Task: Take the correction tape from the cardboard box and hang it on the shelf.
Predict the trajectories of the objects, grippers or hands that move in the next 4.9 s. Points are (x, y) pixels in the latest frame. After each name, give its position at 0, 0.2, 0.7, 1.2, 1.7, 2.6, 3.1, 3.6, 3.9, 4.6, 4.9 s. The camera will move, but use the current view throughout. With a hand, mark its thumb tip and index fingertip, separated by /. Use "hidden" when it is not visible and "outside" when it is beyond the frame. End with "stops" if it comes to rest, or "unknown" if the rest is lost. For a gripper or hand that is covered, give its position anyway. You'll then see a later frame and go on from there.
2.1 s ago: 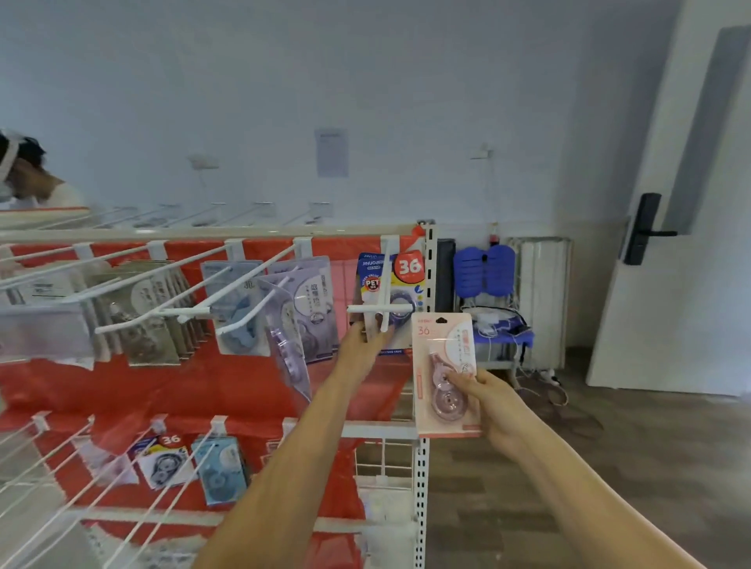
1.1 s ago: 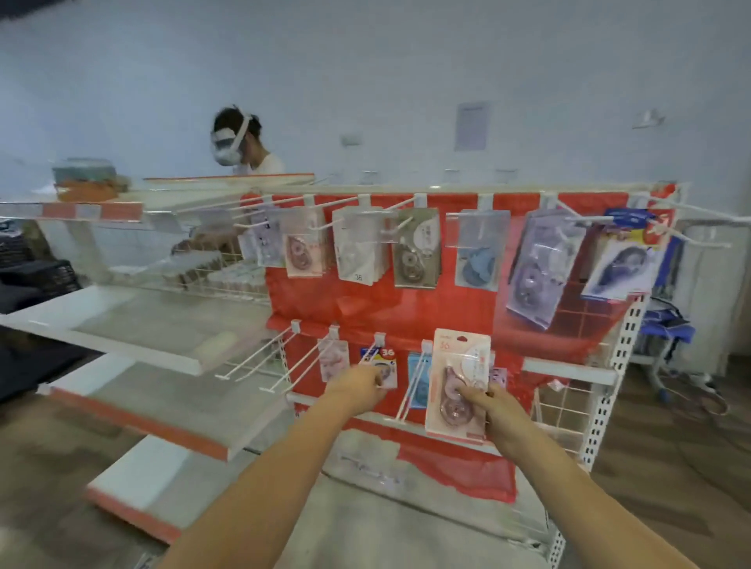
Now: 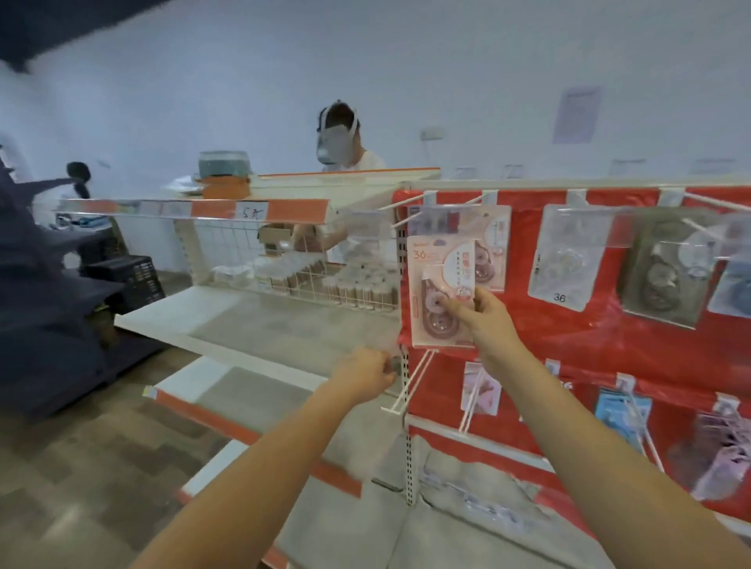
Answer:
pink correction tape pack: (442, 291) (465, 274) (477, 272) (480, 253) (491, 249) stops
left hand: (393, 368)/(387, 364) (396, 366)/(392, 365) (425, 368)/(424, 366) (422, 372)/(417, 372) (422, 355)/(419, 355) outside/(395, 565) outside outside outside outside outside
right hand: (438, 299)/(443, 283) (449, 288)/(456, 274) (466, 269)/(474, 278) (472, 247)/(491, 271) (495, 315)/(510, 325) outside outside outside outside outside outside

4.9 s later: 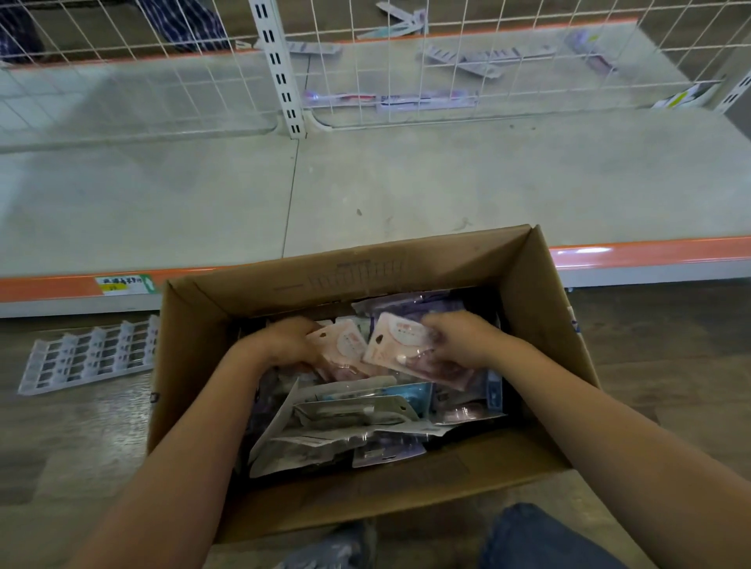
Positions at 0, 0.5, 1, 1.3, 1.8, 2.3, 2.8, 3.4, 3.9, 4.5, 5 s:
pink correction tape pack: (417, 351) (417, 292) (492, 47) hidden hidden hidden hidden hidden hidden hidden hidden
pink correction tape pack: (341, 352) (350, 307) (288, 169) hidden hidden hidden hidden hidden hidden hidden hidden
left hand: (336, 371)/(332, 355) (348, 285)/(356, 280) (243, 94)/(269, 99) unknown
right hand: (419, 356)/(417, 335) (410, 300)/(410, 277) (452, 63)/(433, 113) unknown

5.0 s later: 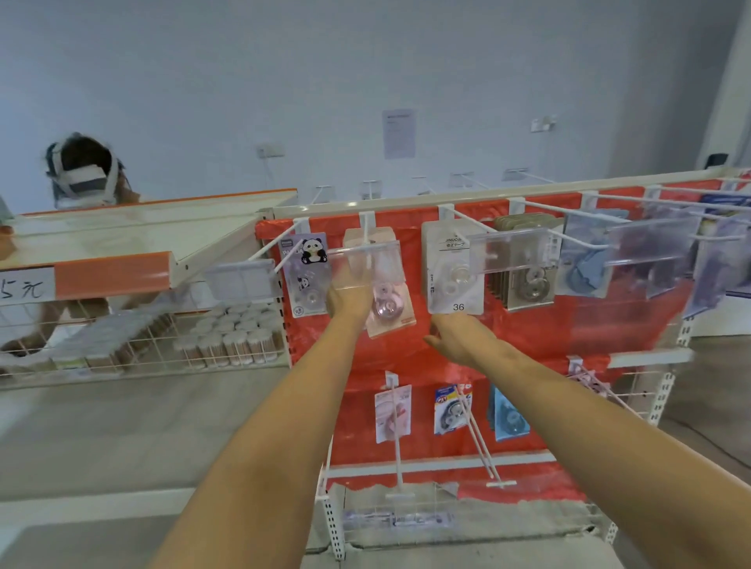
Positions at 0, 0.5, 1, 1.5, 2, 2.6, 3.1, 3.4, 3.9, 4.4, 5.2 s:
left hand: (370, 267)/(368, 281) (320, 361)/(313, 360) (280, 567)/(265, 556) outside outside outside outside outside outside outside outside
right hand: (427, 334)/(437, 333) (420, 357)/(424, 348) (371, 541)/(374, 512) outside outside outside outside outside outside outside outside

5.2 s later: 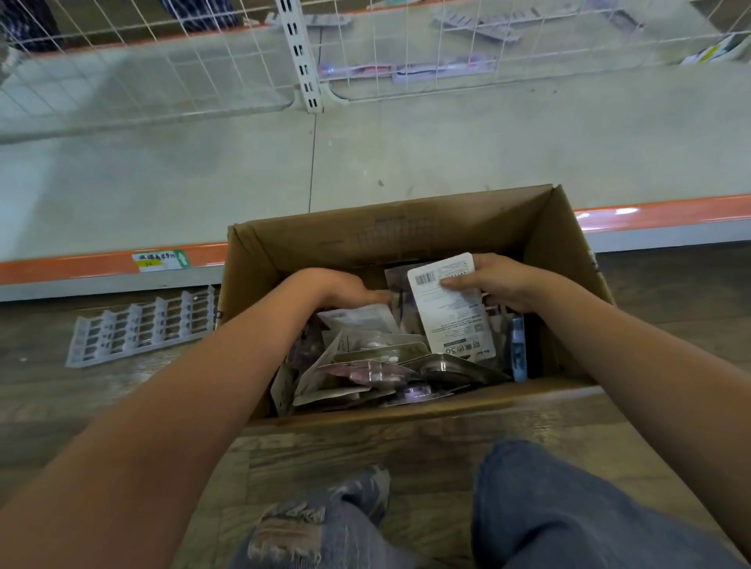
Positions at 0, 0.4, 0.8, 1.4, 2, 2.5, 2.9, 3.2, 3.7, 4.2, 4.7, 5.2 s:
pink correction tape pack: (452, 310) (458, 316) (452, 305) (460, 269) hidden hidden hidden hidden hidden hidden hidden hidden
blue and white correction tape pack: (361, 321) (367, 324) (377, 299) (368, 236) hidden hidden hidden hidden hidden hidden hidden hidden
left hand: (395, 293)/(372, 318) (366, 333)/(357, 321) (362, 311)/(368, 299) (363, 243)/(372, 236) unknown
right hand: (441, 283)/(434, 281) (453, 304)/(444, 294) (452, 303)/(439, 292) (455, 237)/(438, 232) unknown

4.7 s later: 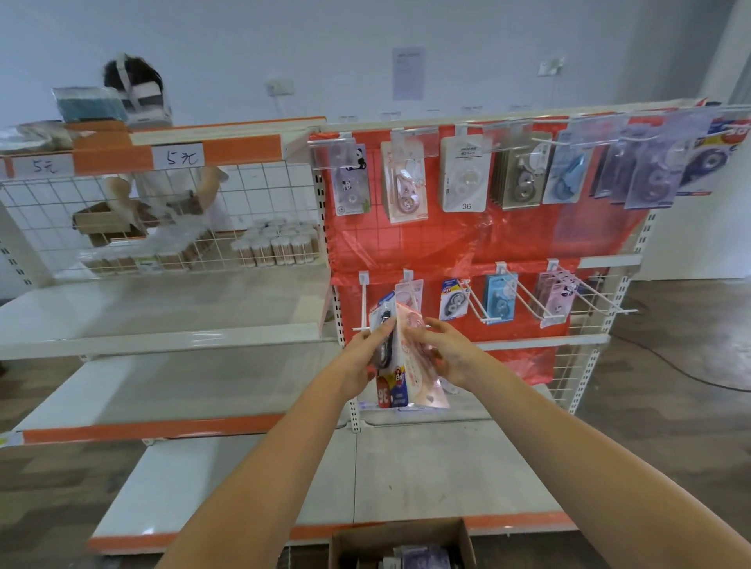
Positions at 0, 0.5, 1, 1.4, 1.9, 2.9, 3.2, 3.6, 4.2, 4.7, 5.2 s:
pink correction tape pack: (421, 358) (440, 370) (434, 354) (420, 341) (427, 357) (443, 353) (435, 347) (435, 269) (418, 191) (413, 190) (406, 185)
blue and white correction tape pack: (388, 352) (384, 366) (380, 366) (394, 393) (390, 396) (383, 354) (376, 356) (367, 316) (384, 288) (382, 295) (364, 284)
left hand: (401, 318)/(396, 334) (392, 341)/(381, 339) (398, 341)/(388, 339) (406, 360)/(400, 345) (406, 367)/(402, 347) (383, 342)/(381, 325) (380, 343)/(377, 326) (370, 300)/(371, 293) (382, 274)/(382, 268) (384, 280)/(380, 273) (364, 270)/(361, 269)
right hand: (403, 331)/(415, 321) (419, 350)/(431, 331) (432, 338)/(432, 325) (420, 322)/(424, 310) (423, 313)/(423, 263) (425, 362)/(429, 356) (422, 362)/(421, 350) (427, 279)/(428, 269) (414, 200)/(414, 194) (409, 197)/(416, 202) (402, 185)/(408, 197)

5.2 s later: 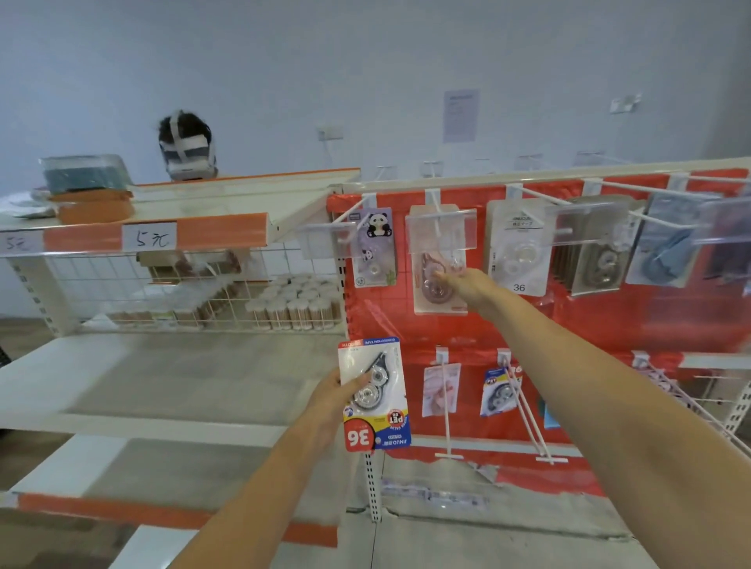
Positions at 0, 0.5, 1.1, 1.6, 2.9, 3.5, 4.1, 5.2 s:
blue and white correction tape pack: (374, 394) (369, 374) (394, 382) (414, 383) (424, 410) (577, 561) (541, 494) (538, 489)
left hand: (374, 377)/(373, 370) (367, 357)/(370, 350) (361, 378)/(357, 370) (379, 401)/(381, 384) (422, 420)/(423, 398) outside/(581, 551) (550, 504)/(538, 484) (542, 496)/(528, 476)
right hand: (431, 266)/(441, 275) (410, 372)/(415, 376) (431, 393)/(431, 391) (443, 354)/(444, 351) (579, 412)/(580, 416) outside (622, 551)/(614, 551) (588, 568)/outside

